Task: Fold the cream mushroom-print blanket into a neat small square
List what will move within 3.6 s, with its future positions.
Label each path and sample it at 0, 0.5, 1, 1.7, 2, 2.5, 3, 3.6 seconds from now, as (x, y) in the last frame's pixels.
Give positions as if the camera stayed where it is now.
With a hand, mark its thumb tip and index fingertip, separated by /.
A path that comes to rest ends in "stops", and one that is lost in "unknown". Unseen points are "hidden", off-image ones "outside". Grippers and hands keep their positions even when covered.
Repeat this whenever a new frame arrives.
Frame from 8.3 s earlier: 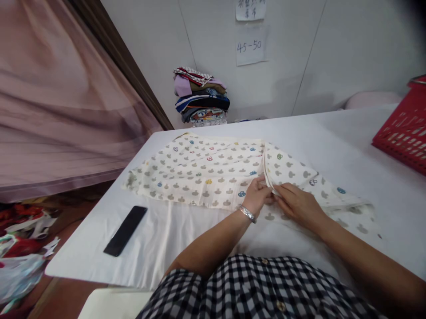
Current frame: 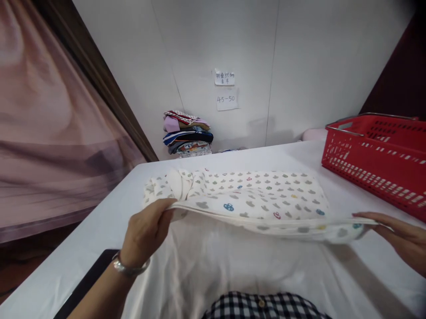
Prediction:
cream mushroom-print blanket: (246, 201) (256, 209) (263, 214) (250, 207) (248, 208) (249, 206) (242, 200) (237, 200)

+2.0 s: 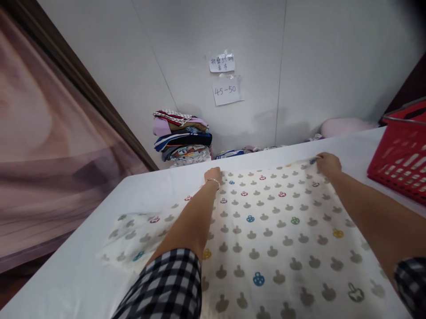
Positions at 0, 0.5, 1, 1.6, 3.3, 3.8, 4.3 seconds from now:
cream mushroom-print blanket: (260, 237) (261, 235) (251, 233) (243, 235) (290, 247) (301, 257) (280, 262)
left hand: (219, 172)/(219, 172) (250, 195)/(246, 185) (297, 303)/(291, 270) outside outside outside outside/(188, 303)
right hand: (319, 160)/(316, 157) (315, 168)/(317, 166) (414, 246)/(408, 240) outside unknown

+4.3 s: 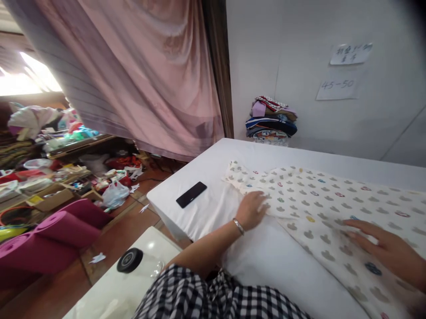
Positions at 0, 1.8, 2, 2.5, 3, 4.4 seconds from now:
cream mushroom-print blanket: (346, 213) (324, 197) (324, 197) (283, 178) (284, 196) (292, 205)
left hand: (265, 207)/(269, 199) (252, 164)/(246, 162) (252, 166)/(249, 164) (245, 123)/(244, 119) (208, 166)/(208, 170) (210, 165)/(208, 159)
right hand: (350, 233)/(343, 223) (264, 175)/(267, 165) (275, 167)/(273, 166) (259, 141)/(256, 136) (218, 208)/(215, 203) (267, 216)/(260, 220)

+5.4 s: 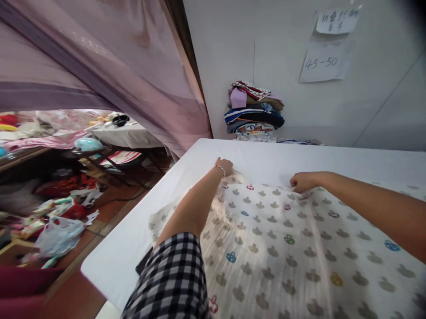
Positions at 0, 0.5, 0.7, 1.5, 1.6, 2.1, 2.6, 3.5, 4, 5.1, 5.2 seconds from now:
cream mushroom-print blanket: (313, 244) (312, 246) (313, 247) (308, 239) (306, 238) (299, 232) (297, 228) (297, 229) (299, 230) (317, 245) (316, 243)
left hand: (228, 172)/(231, 171) (198, 182)/(204, 179) (196, 197)/(203, 193) (219, 161)/(218, 155) (226, 166)/(225, 162) (214, 171)/(213, 168) (207, 167)/(207, 164) (211, 157)/(206, 158) (228, 166)/(231, 166) (244, 175)/(241, 167) (244, 175)/(239, 166)
right hand: (296, 192)/(296, 191) (299, 193)/(292, 184) (299, 205)/(293, 195) (286, 168)/(286, 168) (285, 169)/(285, 167) (269, 191)/(267, 181) (268, 197)/(266, 185) (267, 197)/(266, 186) (267, 196)/(266, 186) (270, 190)/(269, 179) (297, 184)/(294, 176)

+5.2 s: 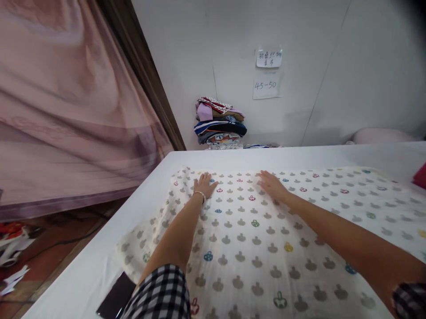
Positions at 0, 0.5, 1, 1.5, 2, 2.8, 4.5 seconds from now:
cream mushroom-print blanket: (280, 229) (276, 229) (271, 223) (269, 222) (265, 220) (266, 219) (309, 237)
left hand: (217, 182)/(212, 175) (216, 180)/(211, 174) (215, 178)/(209, 172) (227, 191)/(220, 182) (229, 188)/(221, 179) (236, 183)/(227, 175) outside/(282, 308)
right hand: (259, 182)/(257, 176) (285, 178)/(286, 173) (286, 177)/(286, 171) (360, 186)/(366, 182) unknown

